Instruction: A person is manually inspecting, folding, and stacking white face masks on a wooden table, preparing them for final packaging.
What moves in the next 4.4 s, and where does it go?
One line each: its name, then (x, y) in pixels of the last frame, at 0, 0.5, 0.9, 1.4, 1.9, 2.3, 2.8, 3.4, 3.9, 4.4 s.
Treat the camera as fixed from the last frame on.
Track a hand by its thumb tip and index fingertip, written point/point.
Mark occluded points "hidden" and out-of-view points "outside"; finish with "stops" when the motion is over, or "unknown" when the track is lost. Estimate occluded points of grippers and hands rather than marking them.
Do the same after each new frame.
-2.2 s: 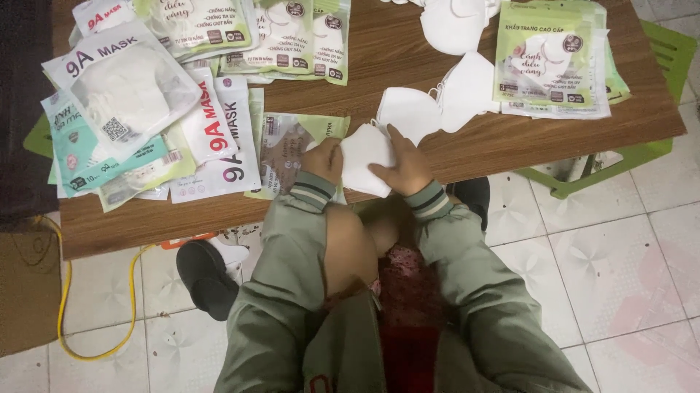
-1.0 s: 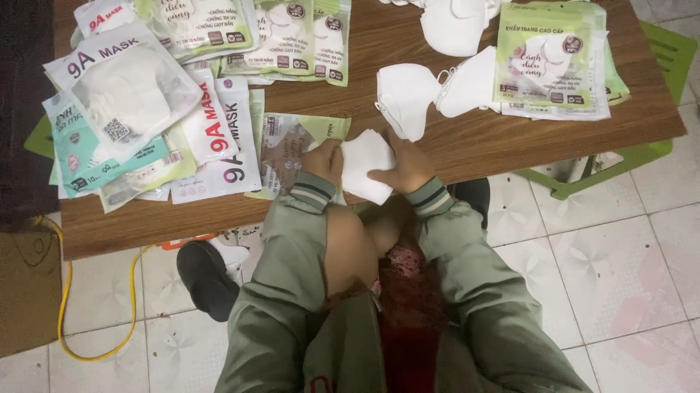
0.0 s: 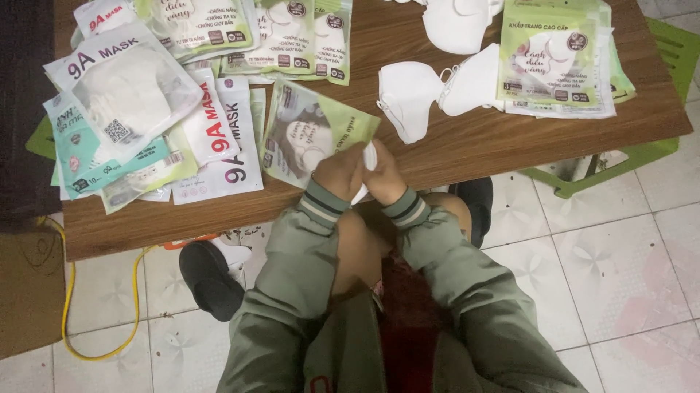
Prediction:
green mask pouch: (314, 133) (340, 144) (366, 166) (285, 110) (309, 133) (314, 136) stops
white folded face mask: (409, 97) (409, 97) (409, 97) (409, 97) (409, 97) (409, 97) (409, 97) (409, 97) (409, 97) (402, 112)
left hand: (361, 163)/(354, 147) (378, 166)/(370, 145) (342, 169)/(333, 149) (271, 153)/(263, 144) (345, 178)/(338, 158) (368, 225)/(358, 189) (315, 275)/(307, 246) outside outside (383, 140)/(387, 154)
right hand: (353, 161)/(358, 147) (368, 156)/(374, 142) (392, 144)/(393, 134) (413, 137)/(412, 128) (381, 159)/(377, 153) (384, 160)/(380, 154) (385, 161)/(380, 154) (382, 163)/(381, 162) (366, 166)/(369, 163) (415, 98)/(417, 80)

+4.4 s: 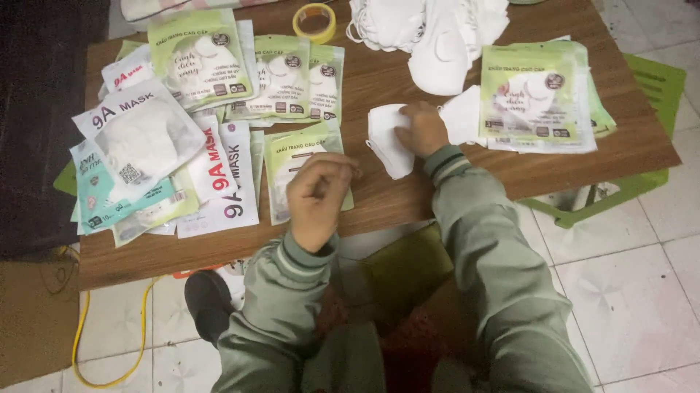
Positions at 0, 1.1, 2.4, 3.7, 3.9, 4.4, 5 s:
green mask pouch: (303, 162) (308, 162) (318, 109) (153, 62) stops
white folded face mask: (390, 139) (365, 129) (293, 158) (330, 146) stops
left hand: (346, 167)/(351, 180) (305, 165)/(301, 159) (237, 131)/(242, 133) (302, 127)/(304, 128) (302, 120)/(304, 122) (290, 128)/(295, 130) (291, 125)/(295, 130)
right hand: (398, 127)/(400, 110) (353, 137)/(360, 116) (307, 90)/(305, 88) (340, 155)/(354, 117) (336, 152)/(354, 118) (332, 142)/(348, 110) (357, 127)/(356, 116)

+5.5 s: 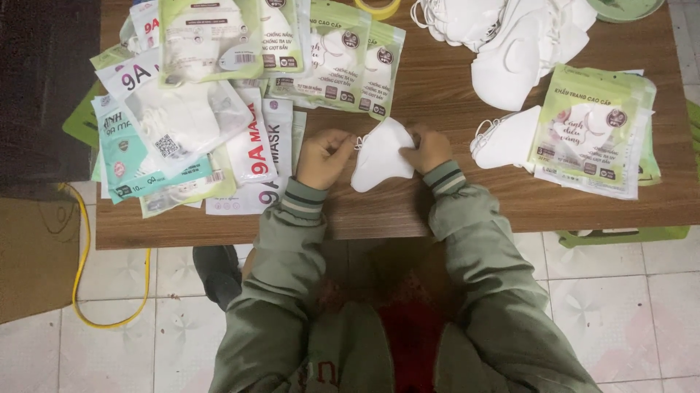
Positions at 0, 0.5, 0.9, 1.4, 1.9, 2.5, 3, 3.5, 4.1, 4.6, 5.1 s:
white folded face mask: (382, 154) (377, 165) (385, 155) (385, 156) (381, 167) (376, 174) (365, 145) (366, 148) (367, 149) (364, 148) (370, 156)
white folded face mask: (506, 140) (506, 140) (506, 140) (506, 140) (506, 140) (506, 140) (521, 124) (462, 128) (443, 157) (437, 152) (397, 183)
left hand: (354, 136)/(355, 139) (370, 146)/(360, 128) (342, 129)/(346, 124) (334, 125)/(339, 120) (347, 132)/(353, 129) (366, 146)/(372, 142) (348, 132)/(352, 130) (350, 135)/(354, 131) (347, 134)/(352, 129) (348, 133)/(353, 128) (367, 142)/(375, 140)
right hand: (402, 146)/(410, 129) (394, 145)/(395, 142) (397, 135)/(410, 124) (399, 148)/(406, 137) (393, 149)/(392, 146) (385, 154)/(385, 149) (478, 133)/(498, 135) (480, 119)/(482, 110) (447, 144)/(459, 119) (453, 123)/(451, 118) (398, 147)/(397, 143)

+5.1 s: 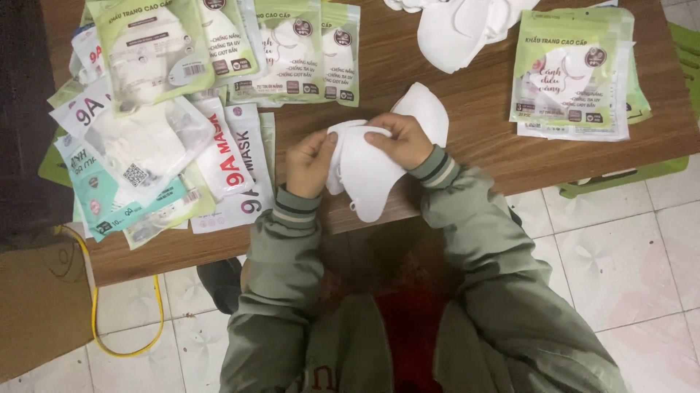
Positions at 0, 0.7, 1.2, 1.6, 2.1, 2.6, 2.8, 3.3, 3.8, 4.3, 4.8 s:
white folded face mask: (369, 170) (360, 176) (356, 167) (342, 158) (339, 168) (333, 173) (324, 168) (329, 174) hidden hidden hidden
white folded face mask: (424, 111) (424, 111) (424, 111) (401, 131) (400, 136) (400, 143) (402, 138) (365, 174) (328, 159) (323, 158) (318, 157)
white folded face mask: hidden hidden hidden hidden hidden hidden hidden (374, 110) (372, 130) (370, 125) (377, 140)
left hand: (332, 134)/(340, 130) (342, 140)/(349, 135) (346, 146)/(348, 128) (334, 144)/(341, 131) (337, 146)/(339, 134) (329, 147)/(330, 135) (323, 144)/(323, 132) (350, 143)/(342, 132) (322, 143)/(323, 139) (313, 140)/(317, 138) (306, 138)/(312, 149)
right hand: (366, 133)/(365, 128) (357, 138)/(357, 129) (358, 138)/(359, 132) (408, 120)/(419, 94) (405, 131)/(421, 93) (409, 120)/(419, 86) (414, 106)/(417, 94) (360, 132)/(358, 124) (381, 104)/(381, 98) (382, 118)/(391, 98) (383, 130)/(383, 112)

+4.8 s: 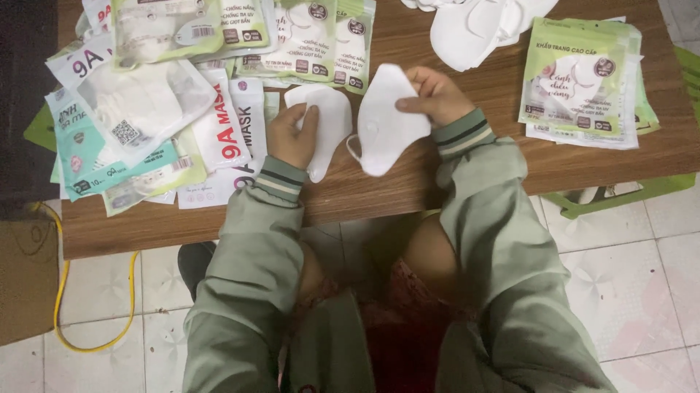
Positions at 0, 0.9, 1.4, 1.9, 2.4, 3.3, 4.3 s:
white folded face mask: (325, 126) (324, 104) (314, 104) hidden hidden hidden hidden
white folded face mask: (388, 118) (353, 145) (349, 139) (337, 128) (347, 132) (329, 119) (337, 130)
bunch of white face masks: (466, 35) (466, 35) (466, 35) (459, 27) (457, 27) (422, 96) (412, 104)
left hand: (313, 108)/(319, 122) (332, 112)/(339, 112) (327, 112)/(333, 112) (322, 110)/(326, 110) (328, 112)/(319, 111) (306, 103)/(309, 109) (317, 109)/(320, 114)
right hand: (395, 107)/(397, 88) (356, 130)/(358, 113) (369, 107)/(369, 104) (452, 55)/(460, 46) (470, 27)/(525, 1) (456, 96)/(451, 75) (405, 106)/(424, 53)

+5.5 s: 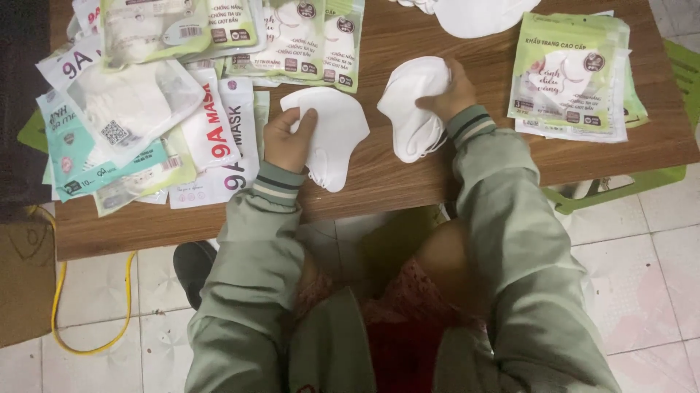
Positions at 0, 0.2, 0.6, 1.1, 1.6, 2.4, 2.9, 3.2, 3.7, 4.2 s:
bunch of white face masks: (415, 107) (441, 90) (427, 99) (413, 92) (402, 88) (395, 114) (396, 122) (408, 116) stops
white face mask with valve: hidden hidden hidden hidden hidden hidden (398, 107) (409, 100) (359, 132) (345, 137)
right hand: (417, 103)/(448, 58) (443, 80)/(464, 32) (419, 76)/(419, 52) (407, 97)/(436, 43) (400, 98)/(417, 56) (403, 95)/(419, 56) (410, 90)/(411, 84) (417, 68)/(416, 65) (360, 97)/(361, 92) (346, 105)/(353, 93)

